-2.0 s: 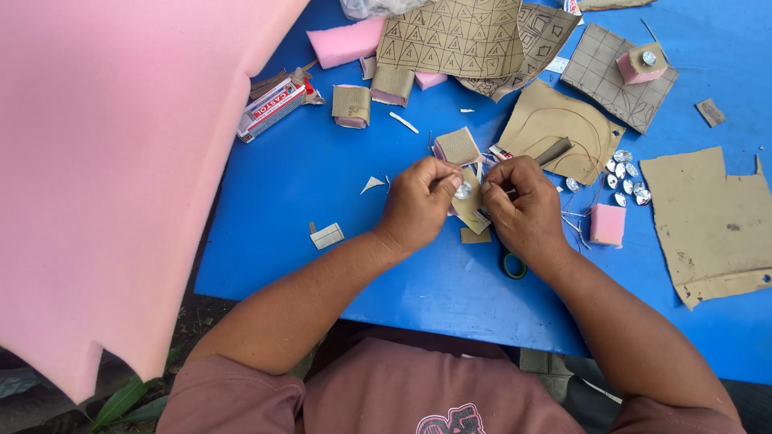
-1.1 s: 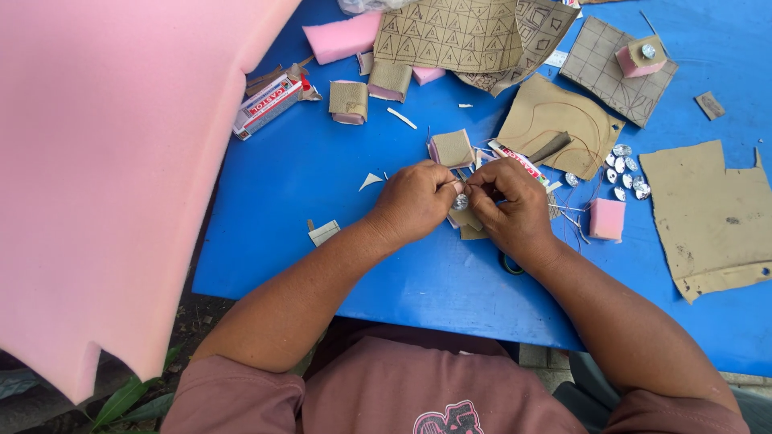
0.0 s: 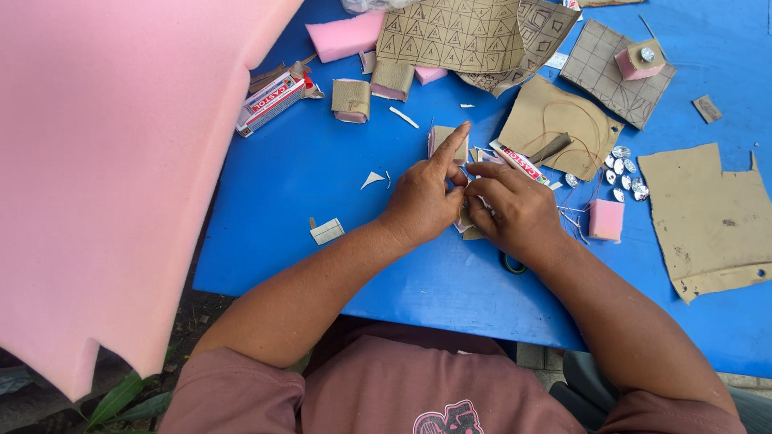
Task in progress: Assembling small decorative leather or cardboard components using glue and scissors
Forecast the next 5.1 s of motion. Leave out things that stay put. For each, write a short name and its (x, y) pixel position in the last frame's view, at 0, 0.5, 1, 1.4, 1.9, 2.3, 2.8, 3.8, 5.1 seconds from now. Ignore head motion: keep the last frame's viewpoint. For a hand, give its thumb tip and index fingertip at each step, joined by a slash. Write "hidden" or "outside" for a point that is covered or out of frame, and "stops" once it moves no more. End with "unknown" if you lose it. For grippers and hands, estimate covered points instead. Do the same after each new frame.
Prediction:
left hand: (457, 191)/(468, 126) (464, 204)/(467, 193) (455, 180)/(457, 180) (454, 210)/(453, 210) (455, 219)/(454, 226) (468, 238)/(459, 238) (459, 206)/(470, 191) (457, 219)/(466, 207) (482, 218)/(478, 190)
right hand: (469, 191)/(465, 192) (477, 187)/(477, 184) (467, 203)/(463, 194) (467, 204)/(470, 204) (484, 209)/(483, 202) (483, 207)/(478, 201) (488, 220)/(476, 205) (483, 251)/(482, 232) (485, 210)/(479, 211)

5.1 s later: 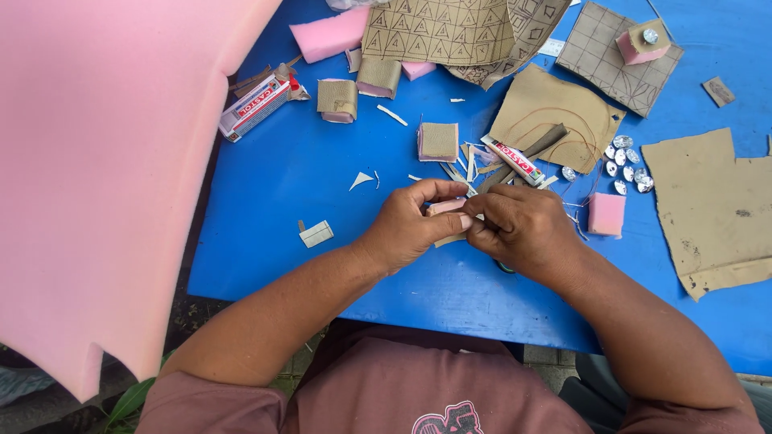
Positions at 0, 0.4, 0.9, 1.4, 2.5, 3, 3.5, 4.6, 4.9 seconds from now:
tan leather-covered pink foam block with rhinestone button and thread: (448, 211) (451, 209) (451, 210) (447, 213) (446, 196) stops
left hand: (469, 218)/(467, 188) (471, 220)/(469, 184) (455, 206)/(465, 188) (449, 196)/(462, 173) (433, 194)/(445, 190) stops
right hand: (471, 210)/(465, 210) (477, 207)/(472, 180) (468, 210)/(469, 206) (471, 206)/(462, 198) (470, 189)/(466, 187) (500, 149)/(501, 144) (460, 187)/(464, 188) (457, 182)/(454, 182) (461, 183)/(450, 189)

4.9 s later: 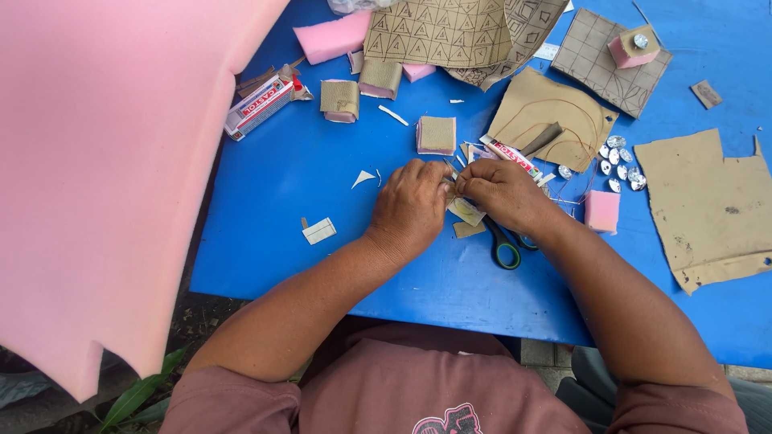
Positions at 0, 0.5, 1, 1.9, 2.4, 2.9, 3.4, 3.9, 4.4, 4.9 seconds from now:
tan leather-covered pink foam block with rhinestone button and thread: (450, 193) (450, 192) (450, 194) (441, 195) (439, 194) (436, 195) (442, 193) (450, 180) (439, 148) (449, 142)
left hand: (440, 188)/(444, 180) (438, 189)/(438, 189) (438, 185)/(437, 187) (429, 168)/(426, 172) (406, 172)/(403, 179) (419, 179)/(412, 187) (429, 204)/(437, 166) (452, 199)/(443, 147) (443, 158)/(445, 139) (451, 149)/(449, 128)
right hand: (462, 178)/(451, 184) (461, 178)/(453, 174) (460, 183)/(454, 179) (464, 180)/(454, 176) (475, 197)/(462, 201) (450, 189)/(458, 167) (452, 205)/(453, 176) (461, 193)/(462, 155) (568, 110)/(573, 88) (519, 129)/(524, 121)

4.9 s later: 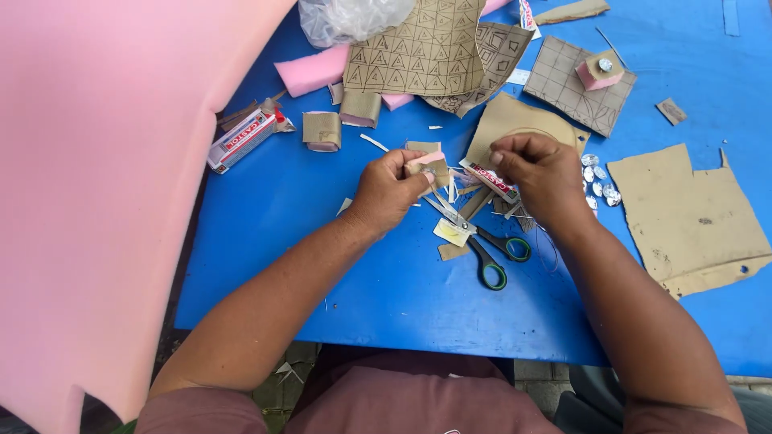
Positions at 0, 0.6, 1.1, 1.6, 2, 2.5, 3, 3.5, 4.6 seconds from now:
tan leather-covered pink foam block with rhinestone button and thread: (427, 169) (430, 199) (428, 197) (429, 194) (424, 190) (415, 185) (426, 191) (423, 205) (419, 235)
left hand: (428, 175)/(426, 155) (421, 188)/(438, 178) (419, 196)/(424, 173) (434, 204)/(433, 174) (428, 189)/(420, 165) (418, 184)/(404, 146) (424, 200)/(421, 149) (412, 180)/(417, 180) (415, 201)/(419, 207)
right hand: (492, 154)/(497, 146) (452, 198)/(455, 178) (436, 213)/(444, 192) (439, 203)/(439, 188) (438, 218)/(446, 209) (433, 214)/(430, 219) (442, 214)/(448, 192) (443, 199)/(440, 199) (444, 225)/(442, 229)

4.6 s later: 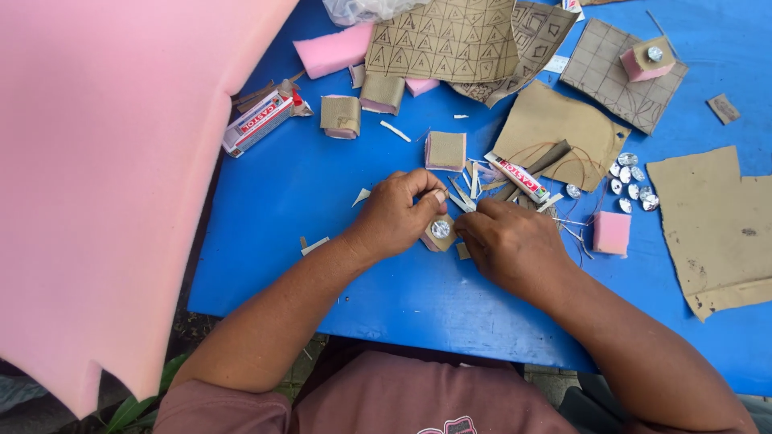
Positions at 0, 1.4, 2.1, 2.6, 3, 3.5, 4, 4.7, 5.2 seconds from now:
tan leather-covered pink foam block with rhinestone button and thread: (439, 231) (440, 240) (457, 244) (448, 222) (446, 223) (440, 218) (451, 208) (448, 218) (451, 221)
left hand: (438, 196)/(442, 202) (430, 220)/(442, 209) (449, 213)/(473, 180) (423, 198)/(451, 166) (420, 197)/(432, 152) (440, 235)/(438, 199) (450, 212)/(447, 191) (449, 222)/(459, 190) (458, 233)/(458, 185)
right hand: (467, 223)/(465, 227) (464, 220)/(456, 220) (450, 224)/(448, 221) (474, 232)/(474, 237) (484, 248)/(483, 247) (457, 226)/(447, 211) (477, 210)/(472, 198) (481, 211)/(476, 210) (465, 218)/(464, 202)

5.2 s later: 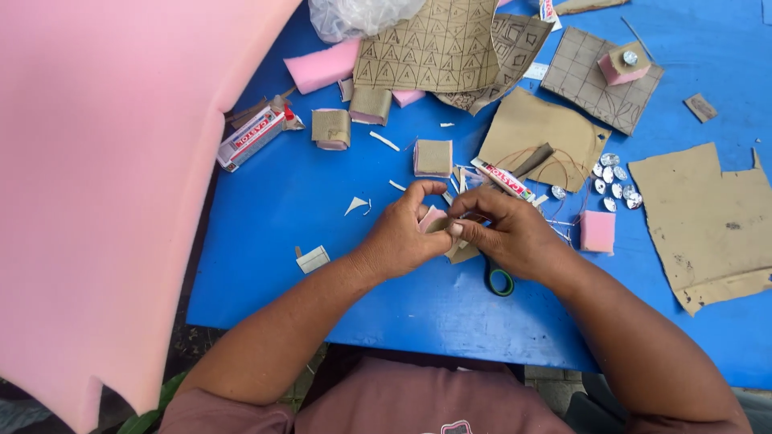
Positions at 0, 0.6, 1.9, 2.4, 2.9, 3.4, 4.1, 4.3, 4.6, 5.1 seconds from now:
tan leather-covered pink foam block with rhinestone button and thread: (439, 227) (462, 243) (428, 249) (427, 259) (425, 252) (426, 215) (433, 236) (428, 232) (438, 230) (442, 237)
scissors with black and green handles: (495, 270) (495, 270) (476, 237) (514, 246) (520, 286) (447, 303) (437, 275) (435, 272) (437, 270) (442, 276)
left hand: (446, 238)/(444, 192) (449, 236)/(450, 233) (425, 236)/(429, 222) (411, 251)/(424, 231) (413, 258)/(408, 259) (409, 224)/(408, 222) (419, 241)/(410, 234) (417, 239)/(413, 228) (421, 243)/(411, 240) (419, 243)/(412, 246)
right hand: (452, 224)/(450, 208) (460, 224)/(448, 218) (514, 274)/(529, 244) (557, 283)/(573, 275) (536, 357)/(511, 334) (477, 352)/(459, 367) (445, 331)/(453, 334) (451, 324)/(451, 333) (449, 323)/(448, 327) (452, 335)/(458, 326)

